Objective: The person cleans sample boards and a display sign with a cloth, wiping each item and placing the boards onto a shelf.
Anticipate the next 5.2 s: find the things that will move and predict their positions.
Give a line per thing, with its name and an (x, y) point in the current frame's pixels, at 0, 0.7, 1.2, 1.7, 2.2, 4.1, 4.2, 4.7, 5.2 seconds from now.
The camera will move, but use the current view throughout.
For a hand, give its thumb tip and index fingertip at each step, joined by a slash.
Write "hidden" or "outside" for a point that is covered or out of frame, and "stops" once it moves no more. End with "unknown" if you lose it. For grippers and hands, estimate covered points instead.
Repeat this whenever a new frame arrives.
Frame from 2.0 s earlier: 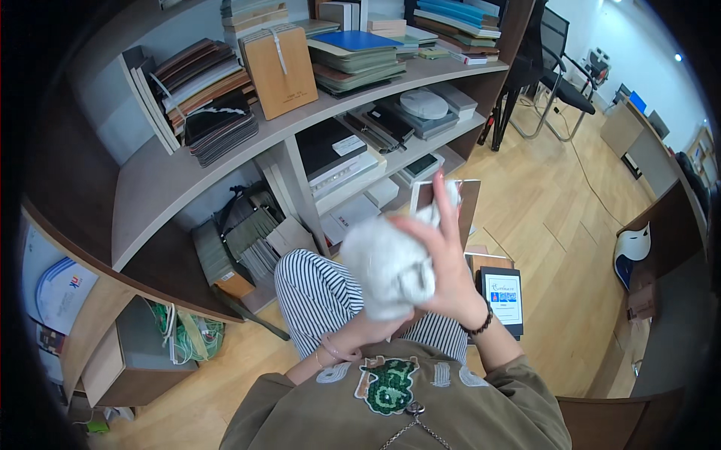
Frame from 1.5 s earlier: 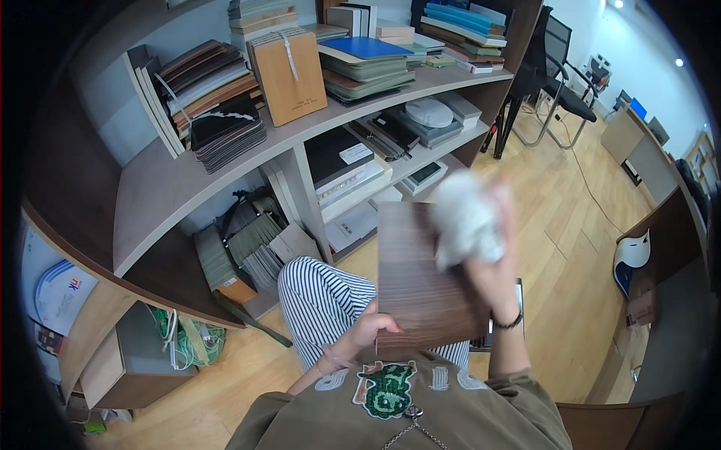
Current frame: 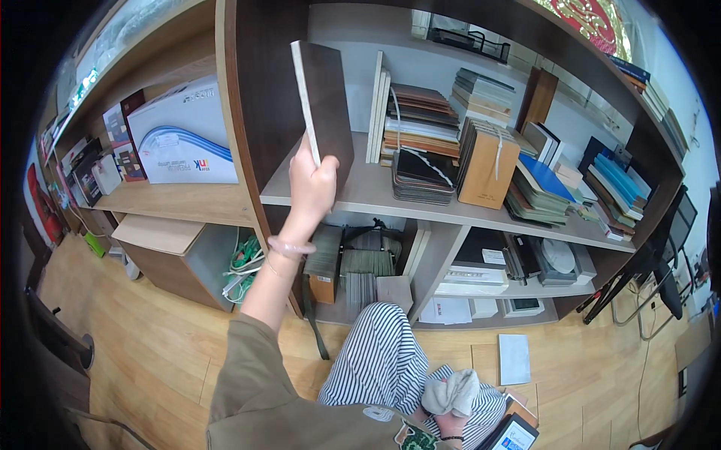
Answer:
light grey cleaning cloth: (451, 393) (445, 389) (441, 391) (437, 387) (434, 388) (430, 357) stops
dark brown wood-grain sample board: (324, 115) (369, 107) (392, 116) stops
left hand: (330, 158)/(326, 132) (385, 139)/(374, 101) (381, 308)/(386, 304) (344, 412)/(332, 430) (336, 443)/(321, 447) unknown
right hand: (468, 395)/(458, 379) (461, 390)/(448, 377) (453, 394)/(443, 381) (446, 388)/(435, 375) (445, 388)/(433, 381) (325, 430)/(318, 434) (323, 419)/(318, 420) (323, 420)/(324, 422) (324, 419)/(328, 420)

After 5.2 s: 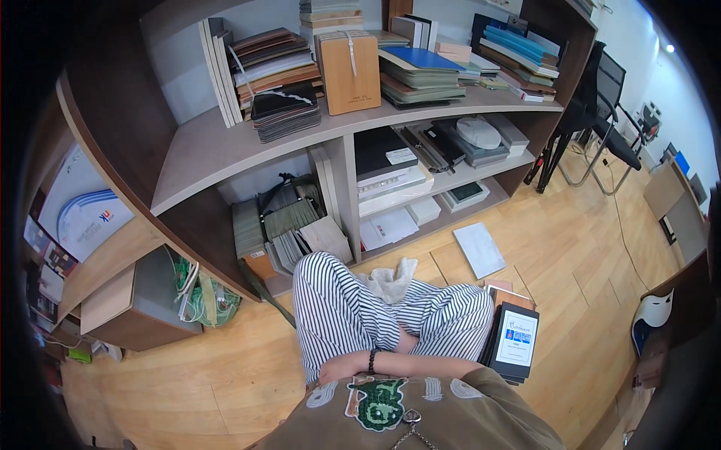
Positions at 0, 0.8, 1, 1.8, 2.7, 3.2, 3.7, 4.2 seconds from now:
right hand: (324, 388)/(329, 387) (328, 383)/(328, 392) (337, 362)/(332, 378) (365, 359)/(361, 359) (364, 360)/(358, 366) (349, 373)/(346, 381) (351, 365)/(346, 373) (349, 371)/(343, 380)

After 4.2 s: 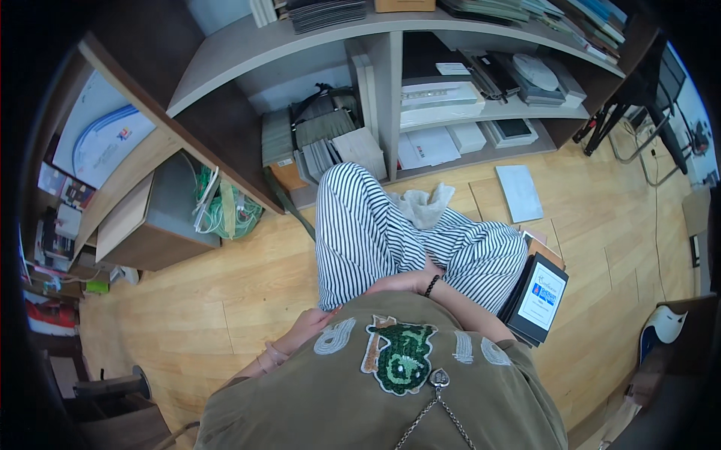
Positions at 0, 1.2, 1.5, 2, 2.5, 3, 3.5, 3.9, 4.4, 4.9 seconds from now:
left hand: (336, 313)/(334, 318) (314, 253)/(297, 251) (329, 257)/(318, 250) (354, 278)/(355, 270) (334, 304)/(344, 304) (382, 277)/(401, 260) (356, 398)/(279, 313) outside (231, 400)/(44, 219) (419, 191)/(436, 136)
right hand: (365, 294)/(358, 304) (367, 283)/(358, 276) (434, 307)/(435, 292) (450, 327)/(450, 321) (448, 324)/(441, 324) (432, 284)/(428, 278) (456, 247)/(441, 243) (456, 247)/(442, 242) (447, 252)/(436, 247) (500, 201)/(522, 189)

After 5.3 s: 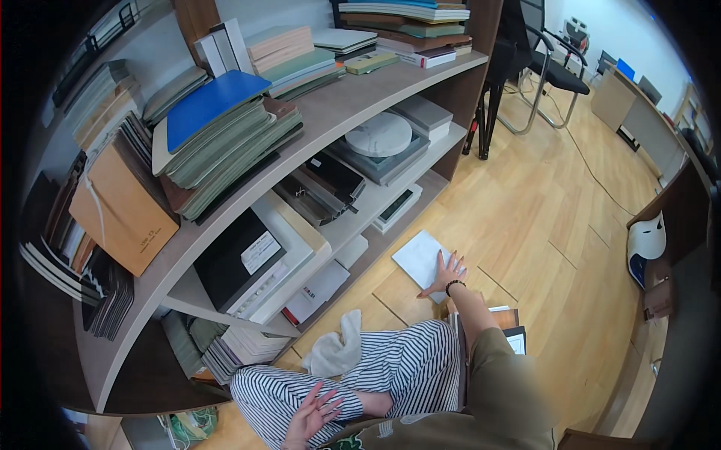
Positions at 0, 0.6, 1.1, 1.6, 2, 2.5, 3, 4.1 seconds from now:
light grey cleaning cloth: (335, 349) (335, 349) (335, 349) (335, 349) (335, 349) (335, 349) hidden outside
pale grey sample board: (425, 261) (427, 265) (401, 331) (292, 405) (288, 411) (255, 419) (249, 427) (296, 402)
left hand: (315, 404)/(322, 386) (318, 400)/(327, 383) (360, 431)/(343, 385) (336, 445)/(302, 412) outside/(296, 431) outside/(266, 437) outside/(272, 445) outside/(307, 433)
right hand: (423, 298)/(445, 250) (420, 284)/(444, 248) (423, 370)/(397, 324) (317, 448)/(328, 379) unknown

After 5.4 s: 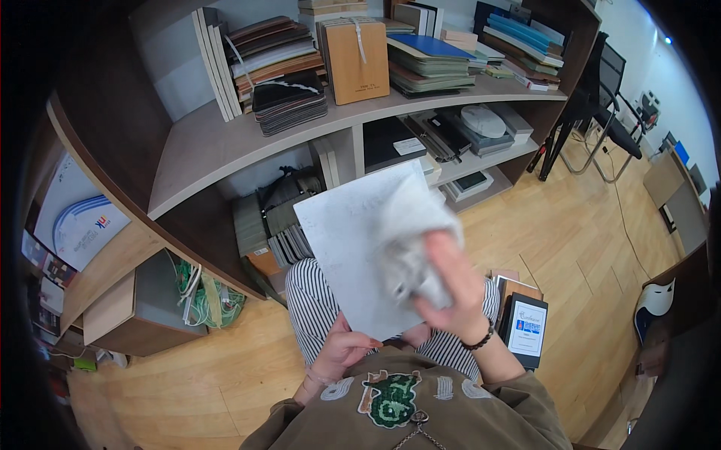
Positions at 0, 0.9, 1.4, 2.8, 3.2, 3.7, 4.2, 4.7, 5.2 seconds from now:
light grey cleaning cloth: (415, 245) (346, 224) (345, 259) (475, 267) (460, 241) (493, 245) (385, 243) (370, 292) (399, 278)
pale grey sample board: (366, 250) (417, 267) (416, 267) (381, 248) (401, 301) (384, 257) (377, 247) (351, 231) (351, 232)
left hand: (366, 337)/(369, 301) (392, 328)/(390, 301) (383, 335)/(384, 308) (251, 299)/(326, 260) (355, 294)/(369, 277) (335, 283)/(342, 261) (306, 279)/(335, 251) (285, 286)/(322, 252) (281, 319)/(322, 270)
right hand: (408, 311)/(405, 272) (392, 266)/(380, 232) (406, 288)/(402, 245) (482, 270)/(471, 240) (460, 250)/(457, 228) (495, 252)/(508, 228) (395, 303)/(380, 267) (370, 333)/(387, 306) (408, 273)/(414, 253)

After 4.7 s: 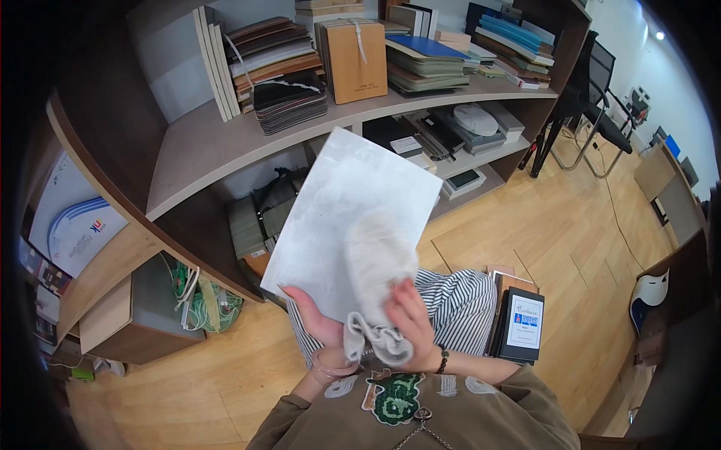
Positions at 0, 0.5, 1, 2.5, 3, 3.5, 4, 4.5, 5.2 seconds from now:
light grey cleaning cloth: (379, 283) (405, 267) (481, 277) (439, 228) (383, 253) (350, 294) (394, 300) (366, 294) (373, 277)
pale grey sample board: (350, 228) (351, 229) (421, 257) (388, 257) (398, 260) (408, 256) (397, 259) (406, 270) (390, 263)
left hand: (286, 286)/(321, 250) (283, 319)/(323, 268) (387, 321)/(415, 295) (327, 306)/(365, 269) (331, 298)/(368, 266) (332, 301)/(368, 274) (323, 284)/(363, 257) (342, 286)/(367, 264) (319, 296)/(348, 274)
right hand: (374, 329)/(391, 300) (409, 267)/(412, 247) (490, 264)/(473, 240) (429, 275)/(435, 235) (402, 296)/(400, 264) (391, 328)/(375, 299) (429, 328)/(418, 277) (378, 304)/(375, 252) outside

